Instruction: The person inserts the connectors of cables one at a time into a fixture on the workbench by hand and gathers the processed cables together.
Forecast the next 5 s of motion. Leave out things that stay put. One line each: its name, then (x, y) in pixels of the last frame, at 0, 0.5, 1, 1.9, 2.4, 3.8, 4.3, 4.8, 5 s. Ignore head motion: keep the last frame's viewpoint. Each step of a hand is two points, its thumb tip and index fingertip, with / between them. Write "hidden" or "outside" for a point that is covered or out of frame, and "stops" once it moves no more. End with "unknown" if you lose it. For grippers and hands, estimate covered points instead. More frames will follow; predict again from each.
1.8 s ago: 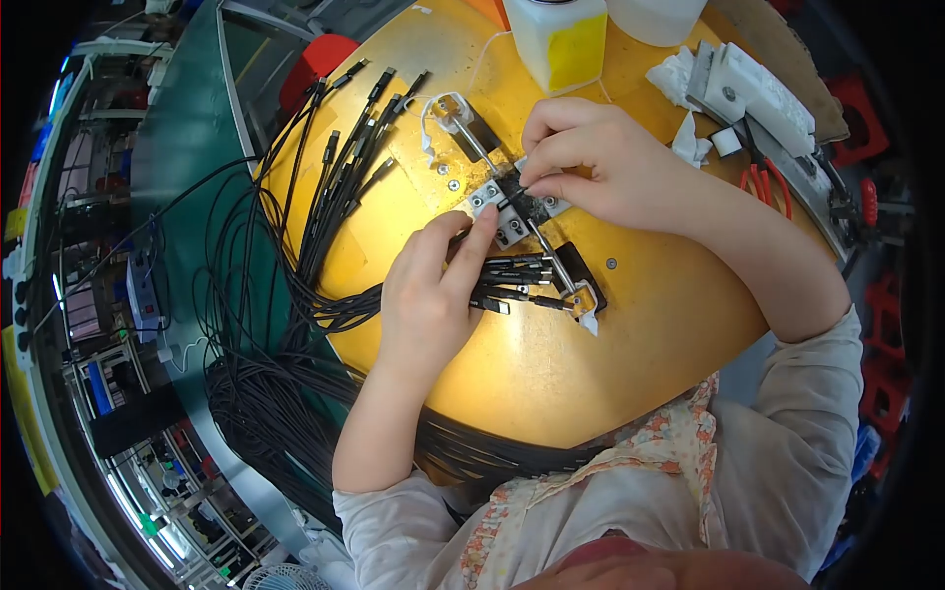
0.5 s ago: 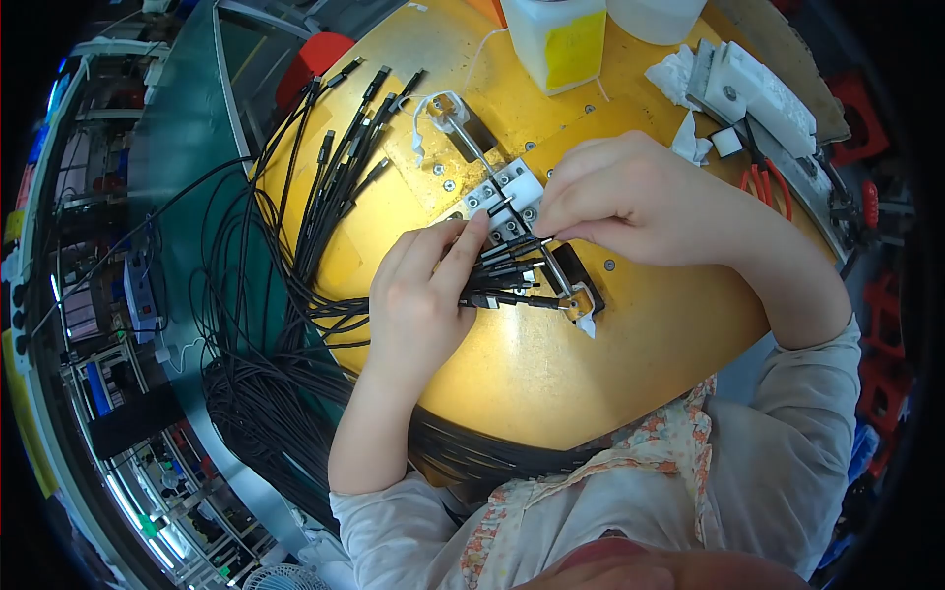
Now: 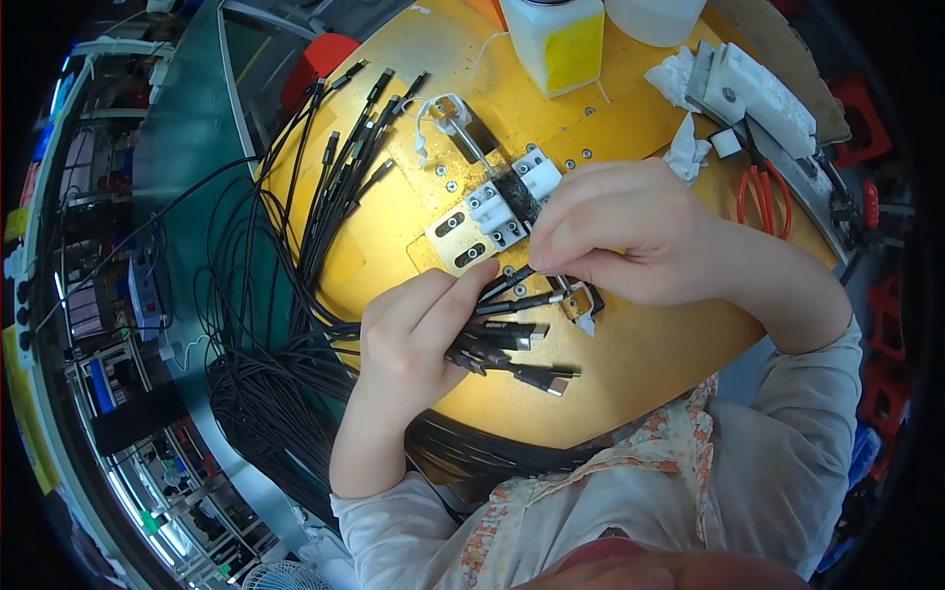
bunch of black USB cables: (490, 333) (487, 291) (489, 284) (467, 319) (482, 327) (486, 283) (483, 279) (468, 296) (477, 281)
left hand: (478, 319)/(490, 258) (450, 272)/(481, 218) (458, 274)/(489, 212) (446, 290)/(464, 244) (471, 330)/(501, 282) (458, 284)/(485, 213) (456, 284)/(482, 216) (448, 294)/(489, 218) (451, 280)/(492, 213)
right hand: (550, 277)/(554, 268) (537, 198)/(528, 187) (553, 205)/(553, 192) (552, 239)/(545, 226) (554, 280)/(551, 273) (525, 257)/(515, 241) (550, 225)/(542, 215) (535, 203)/(527, 194) (535, 195)/(526, 190)

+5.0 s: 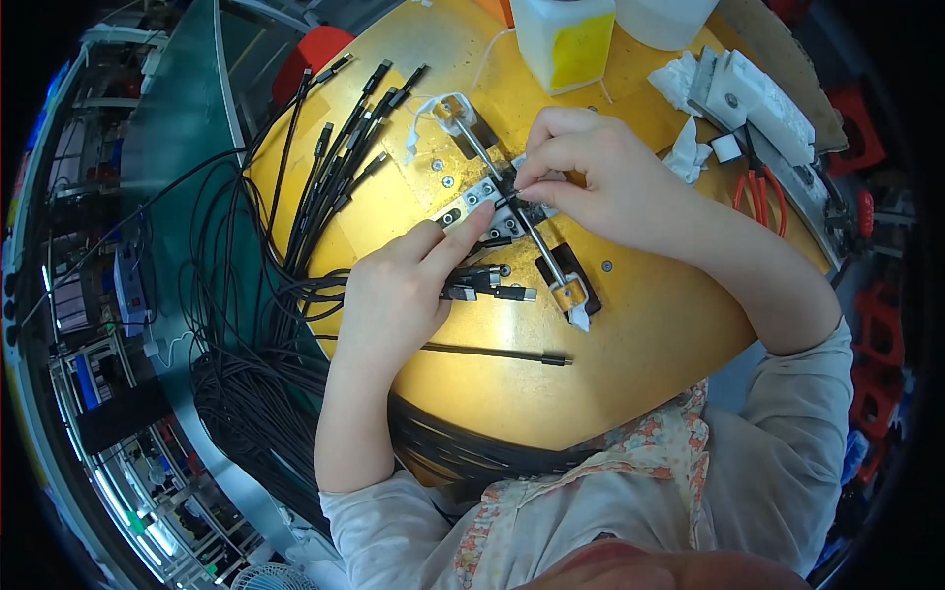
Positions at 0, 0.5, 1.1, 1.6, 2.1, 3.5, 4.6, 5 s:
bunch of black USB cables: (472, 280) (470, 278) (472, 280) (471, 411) (343, 346) (484, 269) (478, 263) (473, 305)
left hand: (444, 278)/(489, 210) (448, 274)/(490, 209) (445, 275)/(485, 212) (463, 371)/(467, 363) (273, 246)/(271, 221) (450, 261)/(483, 211) (447, 264)/(477, 207) (446, 325)/(483, 267)
right hand: (535, 192)/(526, 187) (543, 208)/(531, 198) (552, 204)/(535, 199) (507, 367)/(493, 337) (551, 417)/(551, 387) (536, 194)/(529, 185) (547, 217)/(536, 209) (540, 260)/(541, 244)

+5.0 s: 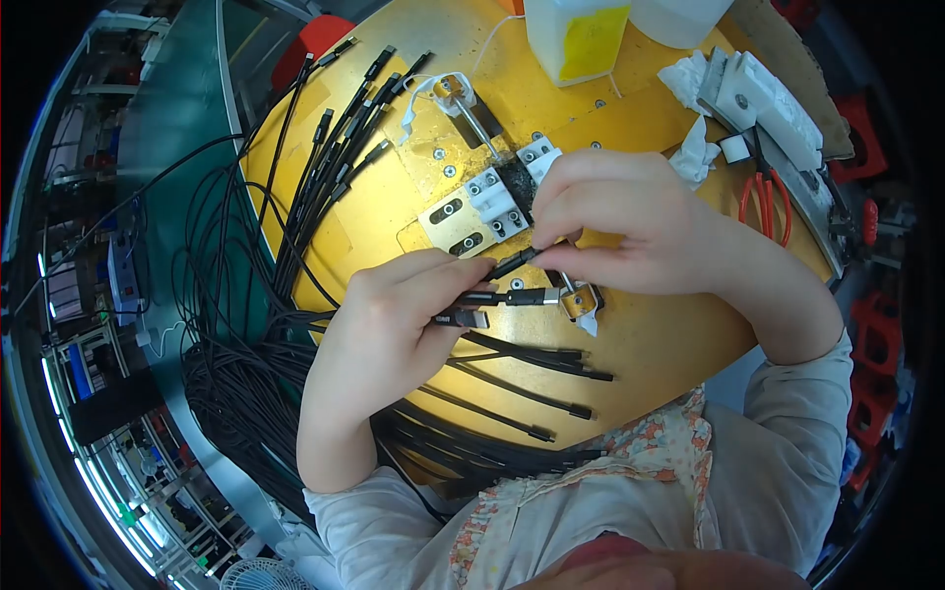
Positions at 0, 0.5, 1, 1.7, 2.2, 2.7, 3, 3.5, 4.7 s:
bunch of black USB cables: (475, 299) (482, 253) (485, 263) (458, 249) (466, 301) (466, 282) (471, 283) (475, 301) (468, 322)
left hand: (445, 320)/(486, 260) (448, 256)/(490, 202) (467, 264)/(491, 206) (434, 269)/(460, 213) (504, 295)/(492, 273) (444, 261)/(483, 204) (467, 262)/(492, 203) (474, 262)/(485, 209) (452, 245)/(490, 203)
right hand: (548, 254)/(549, 237) (538, 186)/(536, 175) (561, 244)/(552, 229) (562, 219)/(557, 204) (563, 250)/(562, 237) (543, 186)/(538, 175) (551, 205)/(535, 192) (571, 240)/(555, 226) (542, 186)/(544, 176)

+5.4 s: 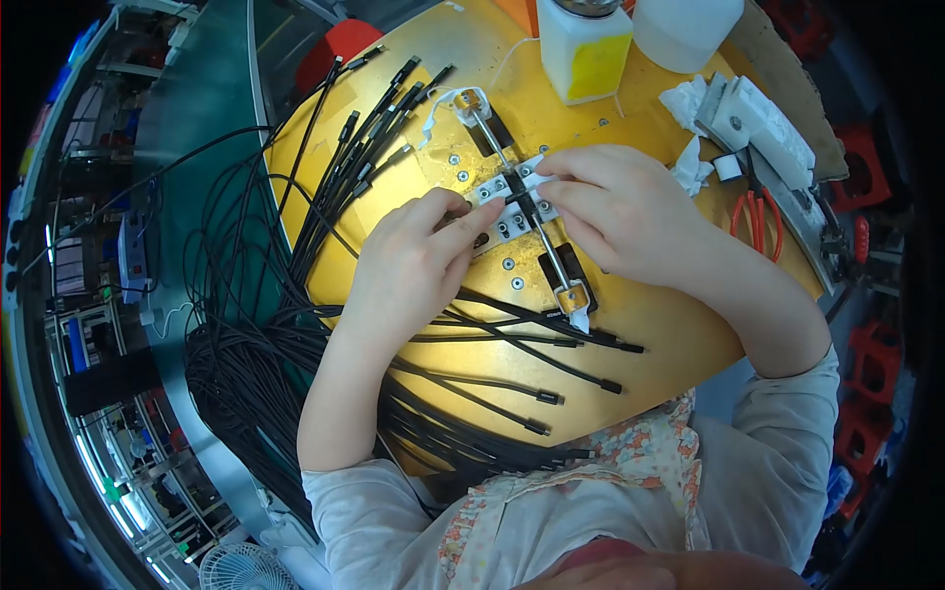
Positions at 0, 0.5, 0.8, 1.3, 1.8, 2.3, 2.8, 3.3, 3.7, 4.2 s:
bunch of black USB cables: (472, 317) (455, 355) (398, 423) hidden hidden hidden hidden hidden hidden hidden
bunch of black USB cables: (363, 147) (363, 147) (363, 147) (332, 175) (386, 433) (406, 400) (418, 395) (433, 396) (478, 379) (523, 309)
left hand: (461, 239)/(497, 206) (454, 315)/(441, 309) (379, 337)/(375, 326) (320, 243)/(307, 231) (347, 362)/(332, 360) (363, 361)/(357, 351) (359, 365)/(349, 369) (350, 343)/(334, 353) (393, 348)/(376, 345) (478, 286)/(498, 246)
right hand: (565, 212)/(552, 194) (567, 193)/(559, 181) (566, 203)/(558, 189) (563, 234)/(554, 226) (451, 376)/(443, 339) (407, 410)/(416, 390) (414, 408)/(407, 358) (434, 419)/(454, 432) (518, 394)/(518, 419) (549, 301)/(527, 286)

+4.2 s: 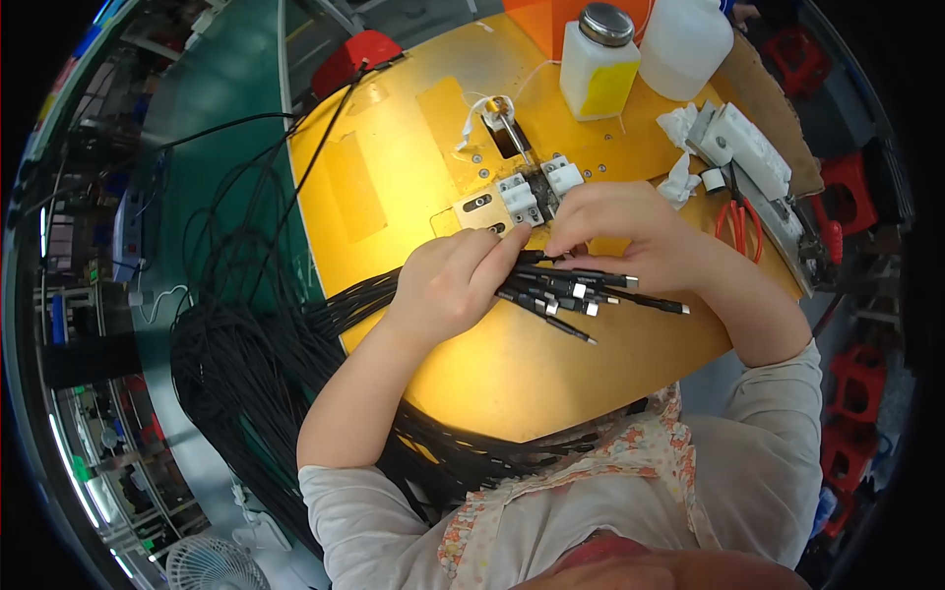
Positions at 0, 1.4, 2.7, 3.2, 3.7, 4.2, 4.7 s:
bunch of black USB cables: (539, 283) (519, 247) (518, 267) (521, 255) (525, 270) (520, 252) (527, 236)
left hand: (495, 267)/(519, 227) (488, 239)/(514, 197) (480, 270)/(510, 221) (495, 239)/(507, 196) (512, 260)/(512, 227) (489, 241)/(519, 197) (480, 245)/(521, 197)
right hand: (565, 273)/(550, 254) (559, 188)/(556, 181) (634, 260)/(611, 205) (572, 239)/(567, 214) (556, 251)/(552, 237) (562, 194)/(557, 188) (566, 192)/(568, 186)

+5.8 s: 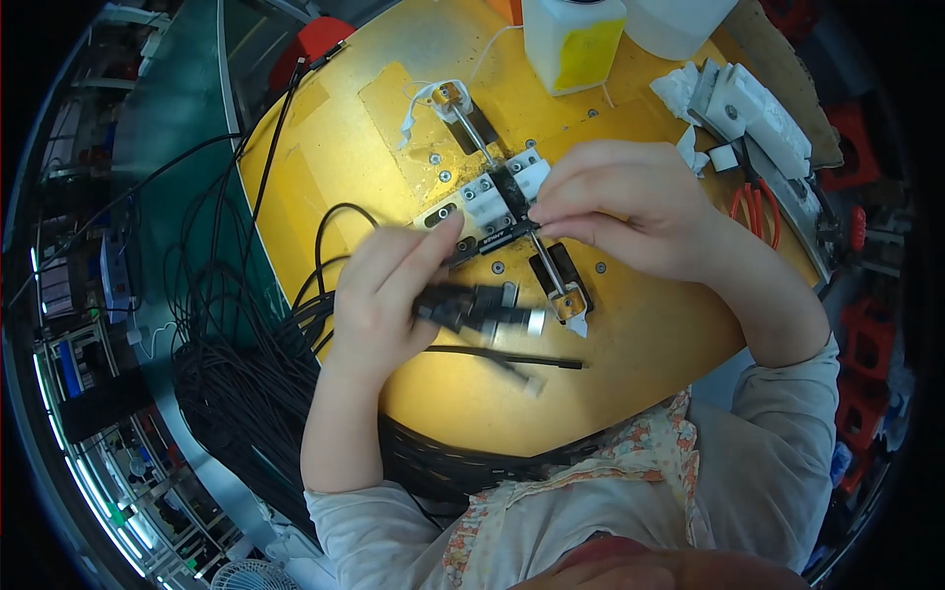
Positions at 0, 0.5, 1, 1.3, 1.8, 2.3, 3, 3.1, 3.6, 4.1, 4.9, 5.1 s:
bunch of black USB cables: (465, 307) (486, 276) (488, 275) (494, 286) (471, 327) (488, 327) (493, 292) (491, 291) (494, 291) (490, 348) (498, 281) (499, 280)
left hand: (445, 272)/(461, 220) (451, 251)/(485, 205) (457, 254)/(487, 204) (455, 259)/(484, 207) (448, 287)/(466, 239) (482, 284)/(489, 241) (453, 268)/(481, 208) (454, 269)/(480, 210) (449, 266)/(474, 215) (477, 325)/(483, 287) (450, 250)/(482, 208) (452, 262)/(483, 208)
right hand: (557, 239)/(547, 223) (533, 195)/(531, 181) (556, 249)/(541, 236) (564, 233)/(557, 222) (558, 249)/(550, 236) (537, 265)/(536, 249) (545, 211)/(543, 188) (540, 254)/(534, 230) (555, 224)/(554, 210) (545, 279)/(553, 257) (535, 195)/(535, 186) (545, 200)/(541, 188)

